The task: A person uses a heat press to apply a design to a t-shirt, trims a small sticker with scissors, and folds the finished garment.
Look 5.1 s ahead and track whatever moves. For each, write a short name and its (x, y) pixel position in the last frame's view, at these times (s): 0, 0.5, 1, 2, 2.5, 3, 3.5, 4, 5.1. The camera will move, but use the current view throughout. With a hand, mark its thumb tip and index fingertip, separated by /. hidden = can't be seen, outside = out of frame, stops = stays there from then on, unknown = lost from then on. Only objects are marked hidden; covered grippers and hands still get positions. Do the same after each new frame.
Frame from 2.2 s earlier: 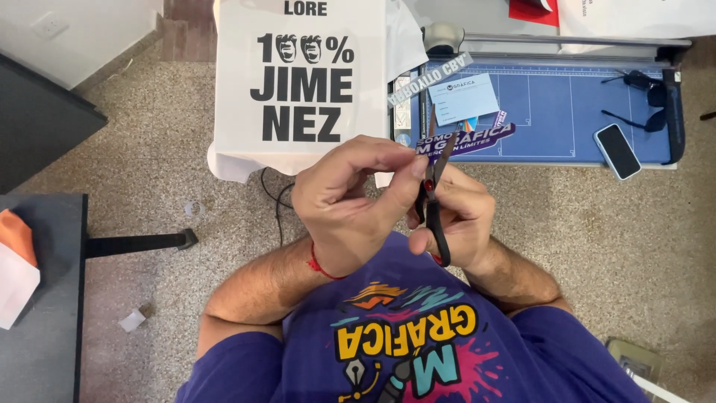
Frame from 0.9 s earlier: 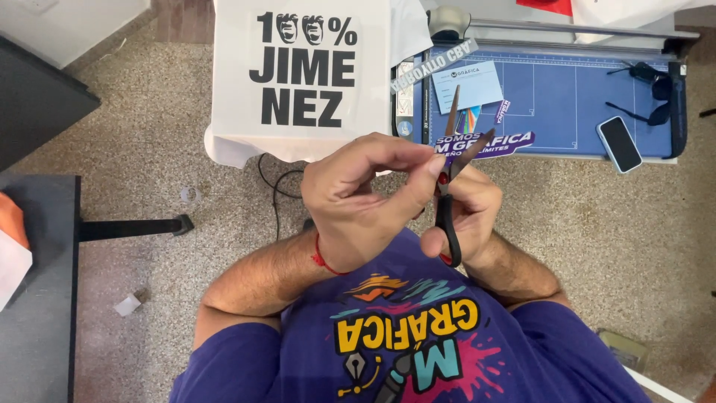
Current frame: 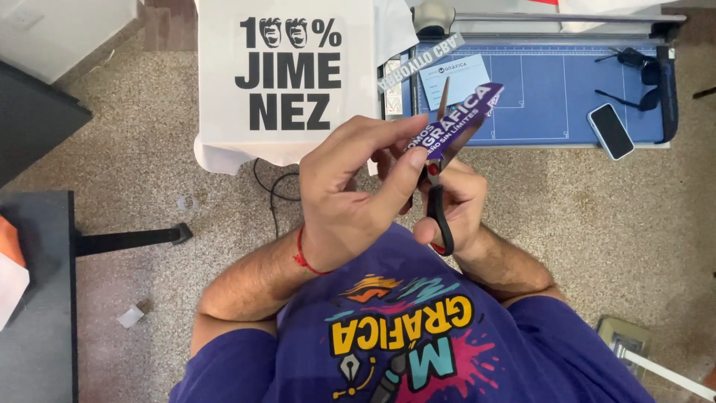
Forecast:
red and black scissors: (434, 170) (443, 169) (440, 172) (449, 172) (444, 173) (445, 173) (450, 170) stops
purple logo sticker: (452, 124) (446, 127) (444, 125) (453, 130) (452, 130) (449, 131) (452, 138) (452, 137) (447, 141)
left hand: (419, 151)/(418, 120) (429, 157)/(423, 141) (428, 155)/(422, 142) (447, 132)/(438, 140) (446, 134)/(438, 141) (443, 134)/(436, 143) (447, 140)/(437, 152) (446, 142)/(438, 151) (436, 148)/(430, 151)
right hand: (425, 237)/(413, 199) (429, 231)/(423, 192) (422, 225)/(420, 198) (429, 228)/(425, 207) (423, 223)/(423, 197) (417, 220)/(419, 183) (428, 218)/(427, 198) (431, 215)/(424, 193) (432, 224)/(425, 203)

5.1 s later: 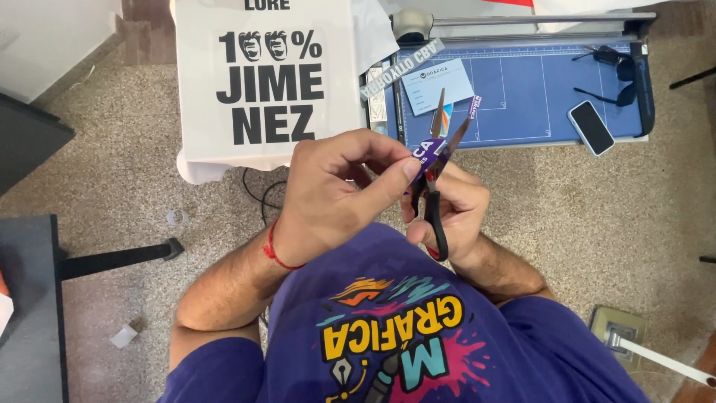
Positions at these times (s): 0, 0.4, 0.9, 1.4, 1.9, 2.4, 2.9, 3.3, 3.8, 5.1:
red and black scissors: (432, 181) (427, 184) (423, 196) (420, 197) (419, 195) (422, 193) (421, 194) (425, 193) (431, 187) (465, 193)
purple logo sticker: (425, 157) (409, 164) (401, 166) (395, 165) (393, 165) (407, 176) (413, 178) (418, 189) (427, 193) (417, 193)
left hand: (415, 164)/(409, 167) (409, 166)/(407, 168) (405, 172)/(401, 176) (398, 169)/(398, 173) (399, 169)/(393, 174) (405, 176)/(399, 184) (409, 181)/(404, 160) (408, 170)/(407, 177) (414, 176)/(413, 178) (409, 173)/(408, 180)
right hand: (414, 239)/(409, 215) (413, 245)/(403, 198) (414, 253)/(403, 191) (414, 253)/(403, 193) (422, 258)/(397, 192) (418, 253)/(403, 201) (415, 250)/(402, 221) (415, 250)/(403, 224) (412, 250)/(406, 222) (441, 247)/(422, 193)

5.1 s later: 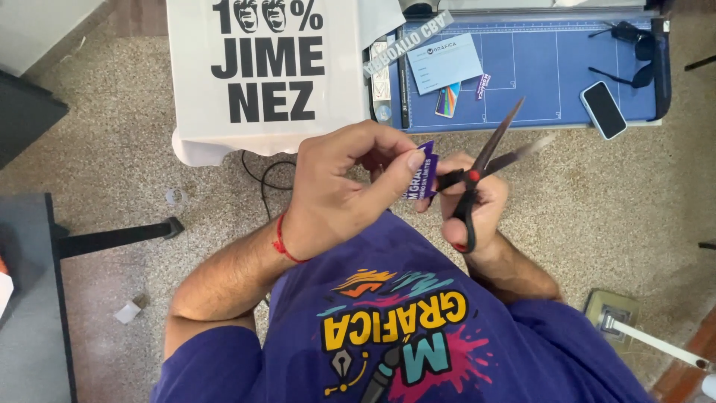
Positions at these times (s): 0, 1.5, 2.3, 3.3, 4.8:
red and black scissors: (473, 177) (514, 74) stops
purple logo sticker: (421, 175) (475, 79) stops
left hand: (414, 155)/(413, 163) (364, 169)/(363, 166) outside outside (214, 19)/(210, 19)
right hand: (445, 233)/(426, 176) (506, 93)/(515, 78) (374, 169)/(377, 163) (378, 200)/(388, 194) (335, 145)/(333, 144)

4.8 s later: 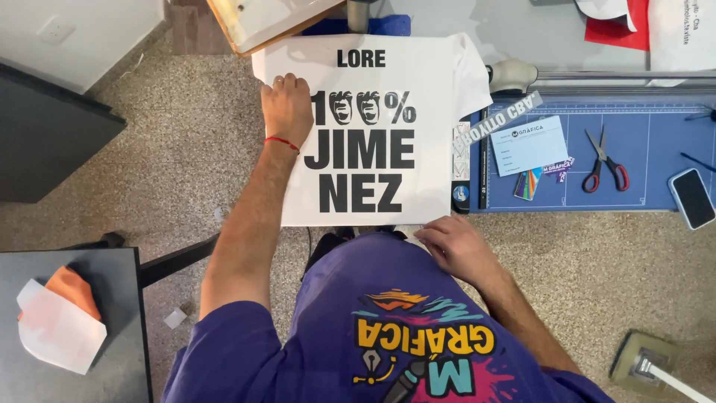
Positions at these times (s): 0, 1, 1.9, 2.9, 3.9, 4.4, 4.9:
white printed t-shirt: (360, 137) (360, 137) (360, 137) (360, 137) (374, 123) (364, 169) (419, 175)
translucent transfer film: (358, 134) (379, 168) (442, 295) (208, 328) outside stops
left hand: (301, 95)/(298, 95) (370, 213)/(369, 216) (413, 358)/(425, 315) (173, 350)/(183, 349) (270, 246)/(239, 234) (214, 173)/(215, 166) (247, 229)/(245, 208)
right hand: (423, 241)/(421, 239) (410, 240)/(406, 236) (447, 338)/(450, 332) (344, 268)/(342, 239) (428, 219)/(440, 205) (513, 171)/(518, 153) (628, 204)/(609, 206)

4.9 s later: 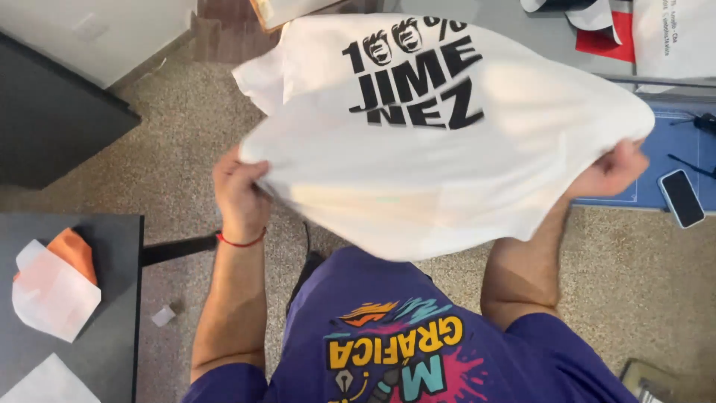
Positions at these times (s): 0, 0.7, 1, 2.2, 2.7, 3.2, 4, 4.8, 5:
white printed t-shirt: (431, 129) (359, 287) (366, 357) (393, 237) (380, 207) (380, 211) (422, 291) (381, 191) (377, 154)
heat press swing-away upper plate: (289, 9) (289, 9) (293, 1) outside outside outside hidden hidden hidden
left hand: (266, 170)/(266, 150) (237, 266)/(216, 258) (250, 278)/(243, 255) outside unknown

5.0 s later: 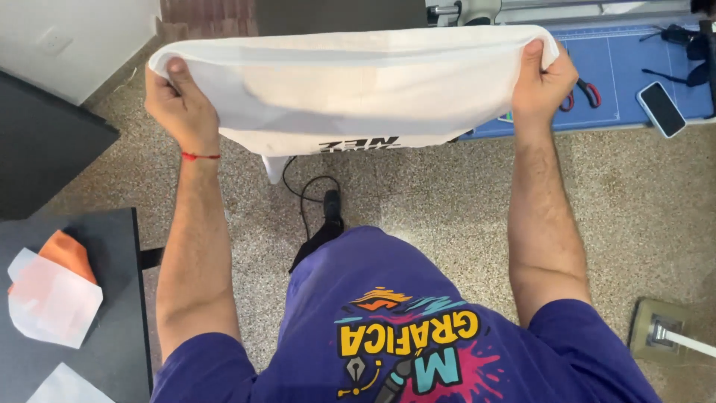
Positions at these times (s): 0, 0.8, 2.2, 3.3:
left hand: (174, 61)/(186, 61) (254, 76)/(271, 90) (236, 141)/(244, 148) (254, 62)/(256, 72)
right hand: (536, 40)/(523, 45) (453, 47)/(451, 68) (462, 117)/(462, 120) (441, 43)/(449, 32)

